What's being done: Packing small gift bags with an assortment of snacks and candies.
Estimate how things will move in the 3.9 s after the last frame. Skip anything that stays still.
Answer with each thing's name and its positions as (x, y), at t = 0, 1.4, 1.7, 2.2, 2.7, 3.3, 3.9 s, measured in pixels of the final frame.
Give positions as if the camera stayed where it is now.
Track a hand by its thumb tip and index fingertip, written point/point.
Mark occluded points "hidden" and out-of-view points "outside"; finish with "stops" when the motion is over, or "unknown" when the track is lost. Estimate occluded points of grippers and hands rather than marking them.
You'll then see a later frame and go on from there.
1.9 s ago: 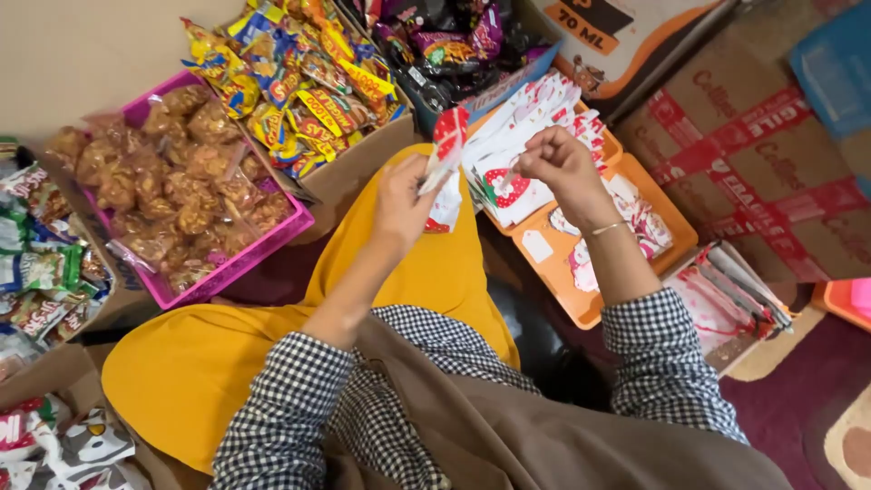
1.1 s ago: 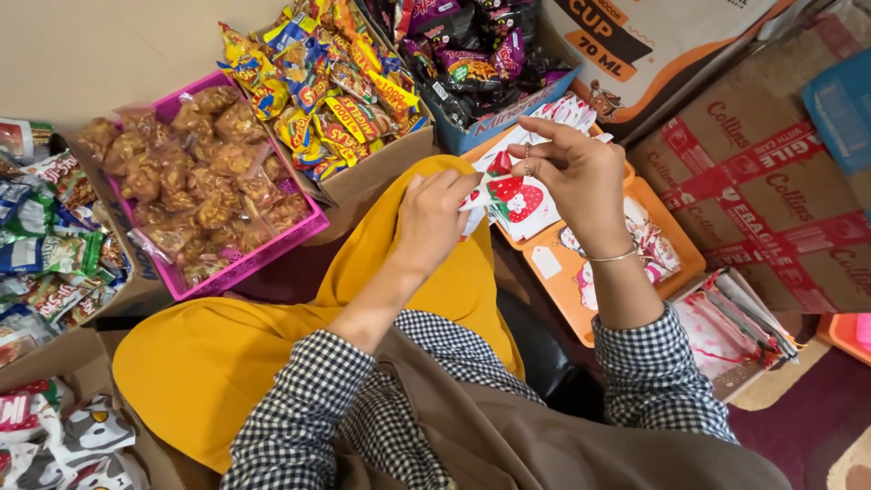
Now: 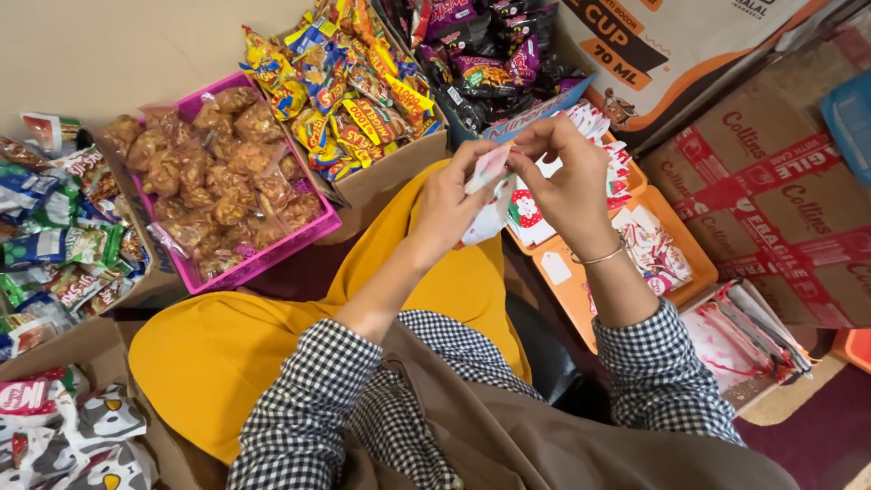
white strawberry-print gift bag: (487, 207) (396, 184) (401, 178) (394, 215) (392, 231) (380, 227) (383, 219)
blue and white gift tag: hidden (426, 209) (410, 229) (426, 215) (417, 225) (405, 237) hidden
left hand: (499, 180)/(499, 149) (383, 141)/(387, 120) (399, 163)/(395, 148) (350, 164)/(365, 151) (371, 171)/(371, 164) (379, 191)/(354, 204) (341, 155)/(346, 157)
right hand: (510, 156)/(522, 143) (415, 226)/(430, 210) (390, 200)/(406, 150) (412, 154)/(422, 155) (379, 197)/(387, 180) (390, 190)/(390, 180) (401, 212)/(396, 221)

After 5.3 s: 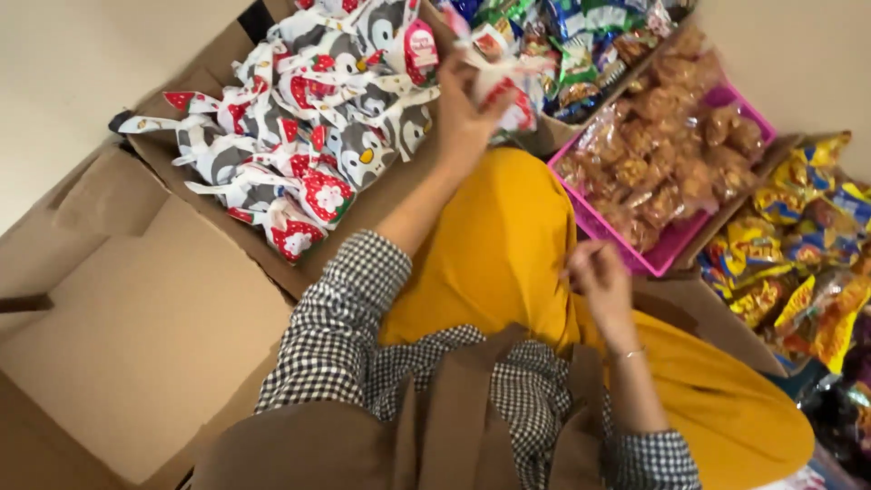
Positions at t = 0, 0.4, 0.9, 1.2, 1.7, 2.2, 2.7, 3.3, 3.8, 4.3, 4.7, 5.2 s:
white strawberry-print gift bag: (504, 95) (451, 87) (450, 88) (444, 91) (434, 81) stops
blue and white gift tag: hidden (441, 48) (438, 45) (435, 50) hidden hidden hidden hidden hidden hidden (419, 37) (419, 37)
white strawberry-print gift bag: (697, 465) (697, 465) (697, 465) (697, 465) (697, 465) (697, 465) (697, 465) outside outside (776, 455) (768, 416) (775, 354)
left hand: (514, 95)/(464, 50) (451, 85)/(412, 58) (450, 75)/(420, 50) (443, 78)/(425, 51) (577, 130)/(579, 114) (584, 263)/(584, 248) (576, 263)/(574, 249) (597, 269)/(596, 261) outside outside (767, 441)/(808, 407) (819, 363)/(805, 348)
right hand: (576, 258)/(578, 254) (541, 274)/(536, 277) (539, 273)/(533, 282) (538, 268)/(532, 275) (541, 282)/(538, 276) outside outside outside outside outside (868, 489)/(852, 485) (771, 389)/(768, 374)

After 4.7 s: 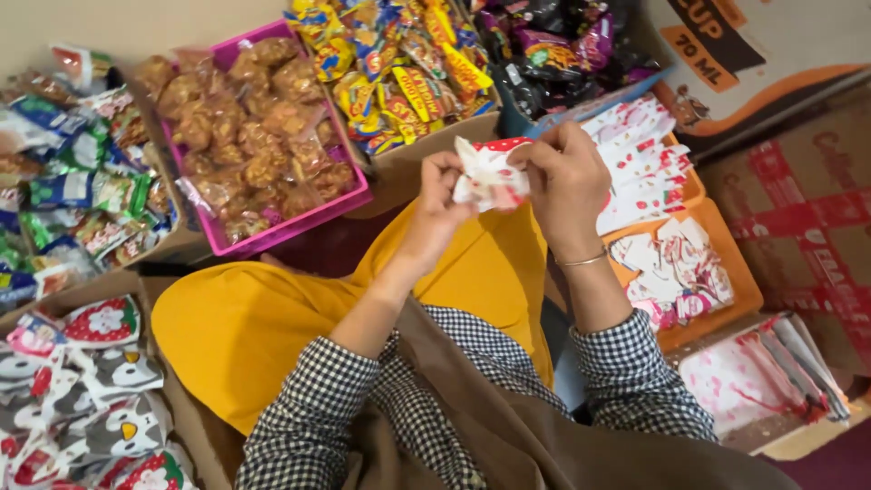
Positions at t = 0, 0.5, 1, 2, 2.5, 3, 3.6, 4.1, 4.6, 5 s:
white strawberry-print gift bag: (491, 173) (444, 147) (428, 145) (365, 147) (263, 214) (285, 198) (274, 193) (158, 203) (148, 229) (133, 236)
clear packet of brown crackers: hidden hidden hidden hidden (298, 92) (225, 129) (148, 172) (78, 212) (67, 231) hidden
green and white snack packet: hidden hidden hidden hidden hidden (108, 198) (108, 198) (110, 186) (112, 175) (66, 208)
left hand: (477, 207)/(454, 164) (406, 150)/(402, 147) (404, 119)/(411, 120) (334, 100)/(320, 111) (184, 209)/(189, 211) (193, 197)/(197, 199) (218, 201)/(201, 192) (24, 230)/(38, 224) (14, 241)/(36, 241) (7, 241)/(31, 238)
right hand: (530, 152)/(516, 167) (425, 191)/(411, 189) (436, 140)/(438, 151) (360, 133)/(357, 122) (290, 122)/(292, 101) (221, 159)/(227, 112) (268, 204)/(273, 210) (40, 147)/(37, 153) (120, 192)/(109, 166) (74, 223)/(57, 183)

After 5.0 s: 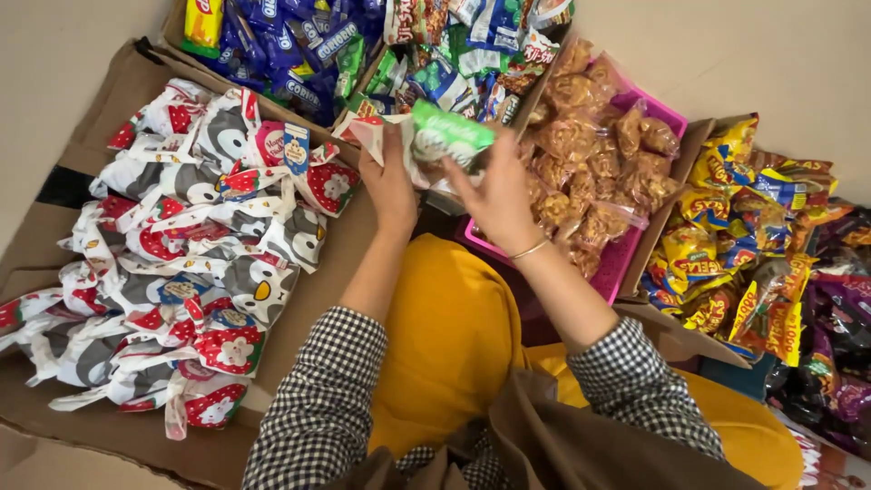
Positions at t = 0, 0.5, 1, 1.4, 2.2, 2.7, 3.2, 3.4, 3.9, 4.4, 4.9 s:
white strawberry-print gift bag: (415, 152) (421, 149) (383, 127) (294, 86) (245, 52) (273, 87) (317, 121) (370, 143) (515, 231) (618, 328) (713, 449)
green and white snack packet: (449, 137) (426, 128) (404, 120) (306, 86) (256, 56) (283, 89) (324, 122) (364, 139) (519, 217) (633, 312) hidden
blue Goriorio cookie packet: hidden hidden hidden hidden (361, 21) (351, 33) (389, 23) (418, 108) (515, 250) (619, 337) (694, 463)
left hand: (399, 124)/(403, 127) (419, 151)/(425, 138) (352, 112)/(370, 112) (218, 75)/(248, 69) (156, 45)/(185, 30) (195, 82)/(212, 88) (249, 112)/(264, 112) (314, 118)/(321, 113) (477, 210)/(485, 212) (633, 315)/(623, 310) (681, 431)/(676, 407)
right hand: (448, 162)/(481, 129) (444, 157)/(442, 166) (392, 129)/(396, 108) (362, 75)/(360, 53) (332, 87)/(320, 61) (335, 86)/(335, 76) (416, 22)/(420, 7) (441, 116)/(452, 115) (511, 271)/(507, 285) (635, 356)/(632, 341) outside/(775, 489)

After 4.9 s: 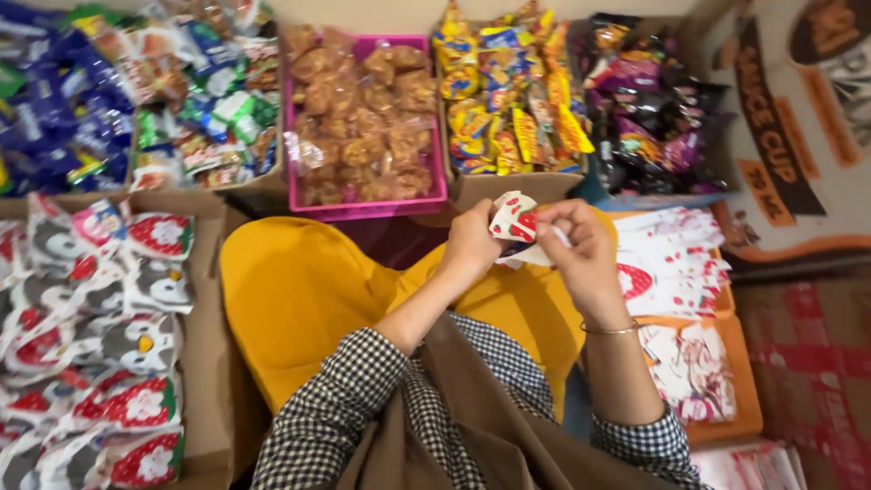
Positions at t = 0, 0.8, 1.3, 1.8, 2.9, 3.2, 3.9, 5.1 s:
white strawberry-print gift bag: (517, 229) (632, 271) (622, 265) (656, 250) (654, 269) (640, 269) (575, 250) (570, 257)
blue Goriorio cookie packet: (514, 249) (587, 251) (639, 253) hidden hidden hidden (569, 251) (562, 268)
blue and white gift tag: hidden hidden hidden hidden (685, 344) (713, 284) (615, 244) (632, 248)
left hand: (513, 238)/(499, 225) (633, 244)/(622, 229) (642, 197)/(630, 194) (653, 213)/(651, 213) (664, 224)/(660, 224) (657, 269)/(664, 224) (612, 220)/(588, 231) (605, 245)/(584, 212)
right hand: (535, 227)/(540, 217) (665, 253)/(661, 259) (693, 253)/(675, 244) (720, 241)/(719, 234) (685, 348)/(698, 349) (732, 281)/(732, 272) (619, 263)/(619, 246) (638, 237)/(645, 221)

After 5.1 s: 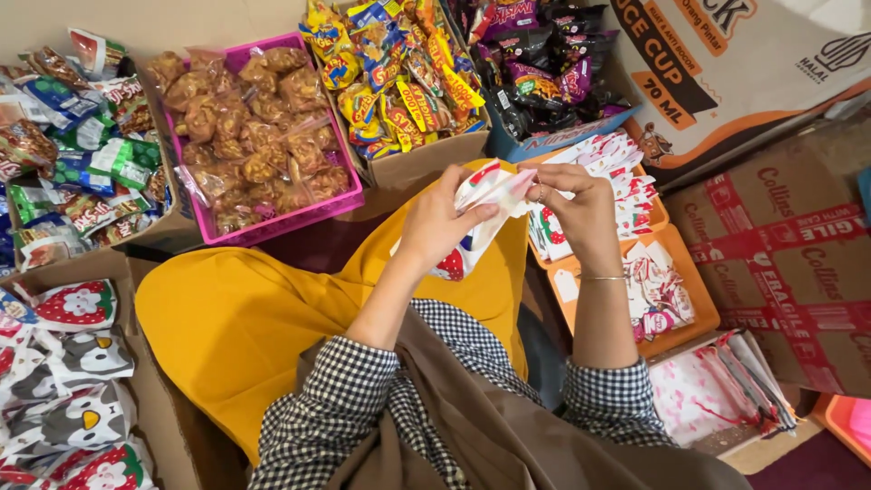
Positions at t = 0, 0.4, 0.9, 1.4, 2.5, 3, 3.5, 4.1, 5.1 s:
white strawberry-print gift bag: (470, 229) (474, 230) (476, 225) (471, 224) (437, 204) (438, 202) (451, 220) (448, 234) (444, 239)
blue and white gift tag: (523, 204) (518, 203) hidden hidden (494, 200) (440, 241) (480, 231) (471, 257) (472, 255)
left hand: (497, 208)/(474, 181) (486, 210)/(482, 182) (487, 187)/(479, 176) (480, 191)/(492, 149) (418, 162)/(412, 150) (434, 167)/(431, 159) (440, 181)/(457, 170) (448, 174)/(438, 178) (444, 175)/(441, 186)
right hand: (523, 193)/(527, 174) (513, 198)/(515, 178) (524, 175)/(519, 173) (516, 187)/(512, 180) (483, 209)/(495, 188) (489, 281)/(466, 229) (496, 167)/(494, 170) (452, 205)/(481, 165) (454, 211)/(450, 220)

